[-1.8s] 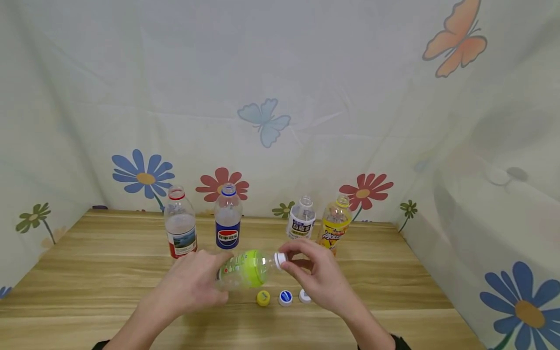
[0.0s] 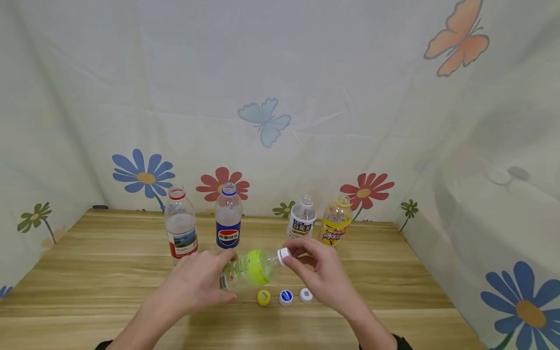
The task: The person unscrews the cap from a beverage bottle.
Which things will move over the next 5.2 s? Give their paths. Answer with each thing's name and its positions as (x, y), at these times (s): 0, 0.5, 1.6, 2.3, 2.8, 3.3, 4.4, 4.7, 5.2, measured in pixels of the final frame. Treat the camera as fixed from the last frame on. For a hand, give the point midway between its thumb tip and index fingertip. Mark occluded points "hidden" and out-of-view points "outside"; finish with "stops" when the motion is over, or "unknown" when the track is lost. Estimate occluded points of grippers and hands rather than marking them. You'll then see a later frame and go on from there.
clear bottle with green label: (247, 269) (245, 269) (247, 270) (247, 270) (247, 270) (247, 271) (245, 264) (242, 258) (241, 253)
white bottle cap: (285, 256) (284, 257) (285, 258) (285, 259) (285, 260) (286, 261) (303, 251) (310, 255) (313, 268)
left hand: (245, 276) (245, 275) (245, 275) (245, 274) (244, 275) (245, 275) (243, 266) (243, 260) (247, 256)
right hand: (288, 253) (286, 254) (286, 253) (286, 258) (285, 258) (287, 258) (303, 251) (309, 255) (314, 268)

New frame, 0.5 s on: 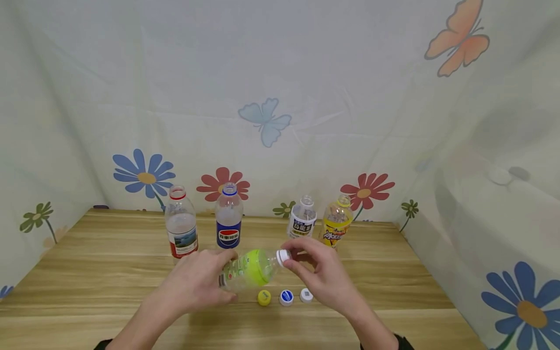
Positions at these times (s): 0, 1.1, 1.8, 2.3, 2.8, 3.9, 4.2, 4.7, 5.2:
clear bottle with green label: (246, 269) (247, 270) (247, 270) (247, 270) (247, 270) (245, 264) (243, 258) (241, 253) (246, 252)
white bottle cap: (284, 257) (286, 258) (286, 259) (286, 260) (286, 261) (303, 251) (310, 255) (314, 268) (331, 282)
left hand: (246, 275) (245, 275) (245, 274) (245, 275) (245, 275) (244, 266) (243, 260) (248, 256) (253, 254)
right hand: (287, 254) (287, 253) (286, 258) (285, 258) (287, 258) (303, 251) (310, 255) (314, 268) (331, 283)

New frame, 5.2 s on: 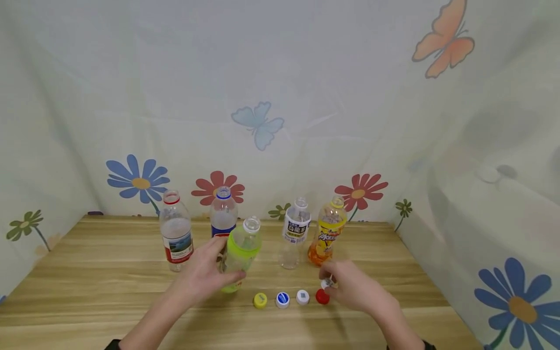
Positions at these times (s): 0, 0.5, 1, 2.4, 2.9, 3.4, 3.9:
clear bottle with green label: (241, 255) (242, 252) (244, 252) (263, 244) (262, 239) (262, 234) (262, 233)
white bottle cap: (326, 283) (336, 289) (338, 293) stops
left hand: (248, 256) (250, 252) (252, 251) (269, 243) (267, 235) stops
right hand: (325, 284) (338, 289) (341, 292) (335, 295) stops

